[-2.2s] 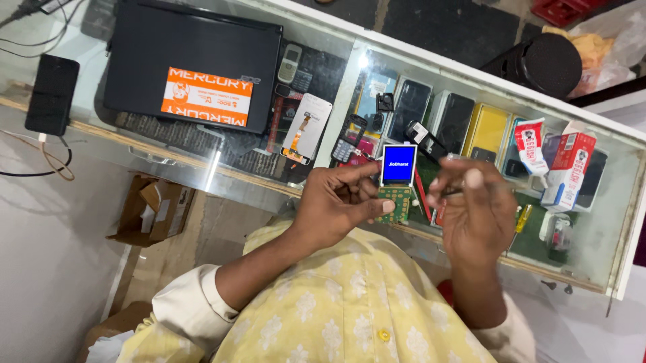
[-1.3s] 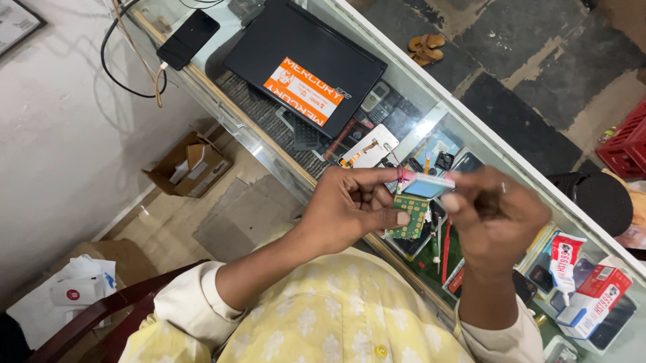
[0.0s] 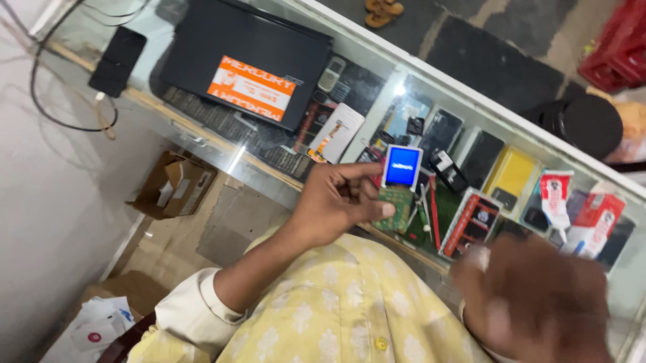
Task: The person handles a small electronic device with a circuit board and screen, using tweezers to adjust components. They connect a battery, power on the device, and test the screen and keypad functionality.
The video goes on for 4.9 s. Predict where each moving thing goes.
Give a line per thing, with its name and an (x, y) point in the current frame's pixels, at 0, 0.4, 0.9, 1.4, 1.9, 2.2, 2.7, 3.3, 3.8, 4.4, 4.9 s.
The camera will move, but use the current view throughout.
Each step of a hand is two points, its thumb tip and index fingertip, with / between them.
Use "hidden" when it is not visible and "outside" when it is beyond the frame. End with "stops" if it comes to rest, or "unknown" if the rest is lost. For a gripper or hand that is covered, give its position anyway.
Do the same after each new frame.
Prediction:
phone circuit board with screen: (398, 189) (378, 184) (376, 189) (357, 191) (344, 190) (348, 183) (359, 183) (370, 195) (362, 195) (371, 207) (405, 244)
left hand: (387, 210)/(390, 172) (372, 202)/(372, 172) (370, 201)/(376, 177) (356, 200)/(364, 180) (343, 197)/(354, 177) (344, 191)/(354, 172) (359, 192)/(365, 170) (361, 205)/(373, 183) (350, 208)/(365, 189) (358, 224)/(374, 197) (387, 263)/(408, 225)

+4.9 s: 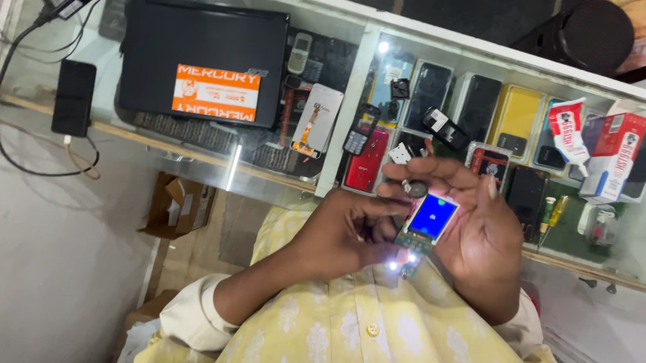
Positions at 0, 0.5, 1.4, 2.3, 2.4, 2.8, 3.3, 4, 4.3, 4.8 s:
phone circuit board with screen: (420, 237) (420, 221) (414, 204) (380, 173) (379, 173) (384, 176) (386, 166) (387, 135) (396, 134) (396, 137)
metal tweezers: hidden hidden hidden (409, 193) (409, 193) (409, 193) (416, 200) (459, 162) (458, 183) (444, 186)
left hand: (404, 261)/(419, 213) (404, 249)/(417, 201) (401, 232)/(410, 185) (373, 195)/(371, 159) (373, 194)/(369, 156) (376, 196)/(373, 157) (380, 187)/(377, 150) (383, 155)/(378, 119) (393, 154)/(386, 119) (392, 156)/(385, 121)
right hand: (496, 174)/(415, 166) (493, 157)/(413, 149) (455, 138)/(395, 129) (419, 238)/(413, 234) (431, 257)/(425, 260) (413, 255)/(420, 267) (422, 217)/(428, 203) (441, 185)/(447, 169) (425, 195)/(441, 188) (413, 187)/(427, 183)

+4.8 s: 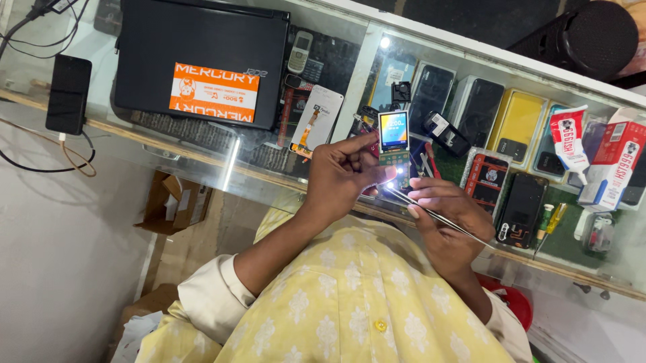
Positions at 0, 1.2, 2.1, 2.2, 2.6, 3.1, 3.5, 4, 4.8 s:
metal tweezers: (442, 219) (453, 215) (440, 223) (440, 223) (451, 216) (455, 210) stops
right hand: (411, 203)/(425, 201) (430, 201)/(440, 196) (418, 206)/(432, 204) (417, 208)/(429, 205) (430, 195)/(443, 195) (433, 188)/(446, 190) (431, 187)/(443, 189) (435, 190)/(450, 190) (437, 192)/(454, 194)

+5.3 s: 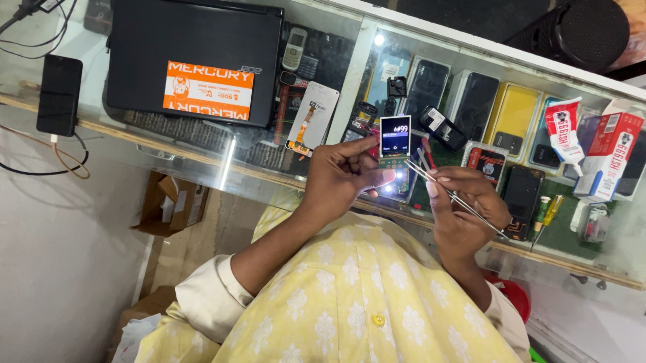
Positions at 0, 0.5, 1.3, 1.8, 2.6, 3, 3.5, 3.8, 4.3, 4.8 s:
phone circuit board with screen: (395, 156) (393, 154) (390, 152) (381, 174) (351, 172) (352, 165) (340, 178) (338, 182) (334, 175) (325, 178)
metal tweezers: (456, 200) (454, 200) (477, 196) (408, 177) (409, 185) hidden hidden hidden (404, 198) (404, 198)
white keypad dome sheet: hidden hidden hidden (399, 157) (399, 157) (399, 157) (396, 156) (401, 168) (412, 234) (383, 242)
left hand: (392, 177)/(388, 135) (387, 173)/(382, 137) (386, 169)/(382, 134) (378, 193)/(376, 155) (349, 184)/(347, 167) (346, 170)/(348, 160) (339, 181)/(336, 170) (339, 186)/(337, 173) (329, 186)/(324, 173) (380, 232)/(384, 231)
right hand: (432, 183)/(445, 182) (430, 182)/(442, 183) (475, 183)/(451, 189) (399, 183)/(392, 188) (410, 192)/(413, 184) (406, 172)/(413, 164) (403, 163)/(409, 162) (408, 172)/(414, 173) (430, 236)/(423, 251) (393, 239)/(393, 259)

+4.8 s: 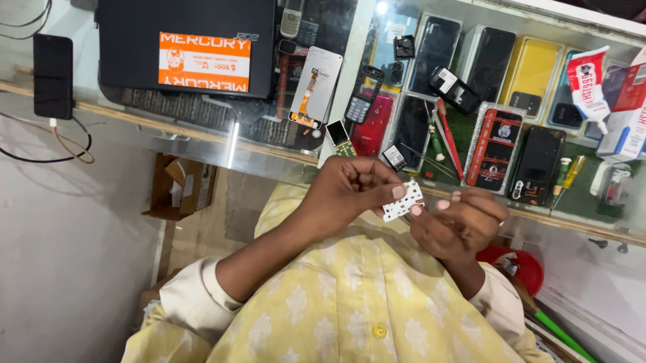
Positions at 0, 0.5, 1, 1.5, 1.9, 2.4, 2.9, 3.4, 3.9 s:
white keypad dome sheet: (402, 201) (359, 198) (333, 209) (329, 224) (340, 207) (396, 195) (450, 232) outside outside
red cleaning brush: (450, 139) (450, 139) (450, 139) (450, 139) (450, 139) (450, 131) (542, 204) outside outside
left hand: (399, 187)/(403, 188) (354, 190)/(358, 191) (309, 184)/(322, 195) (321, 221)/(323, 222) (334, 205)/(336, 196) (395, 193)/(402, 182) (450, 233)/(464, 219) outside outside
right hand: (412, 197)/(413, 216) (409, 182)/(399, 173) (350, 206)/(350, 205) (338, 217)/(338, 221) (396, 188)/(398, 199) (446, 117)/(457, 117) (581, 212)/(624, 203) outside outside

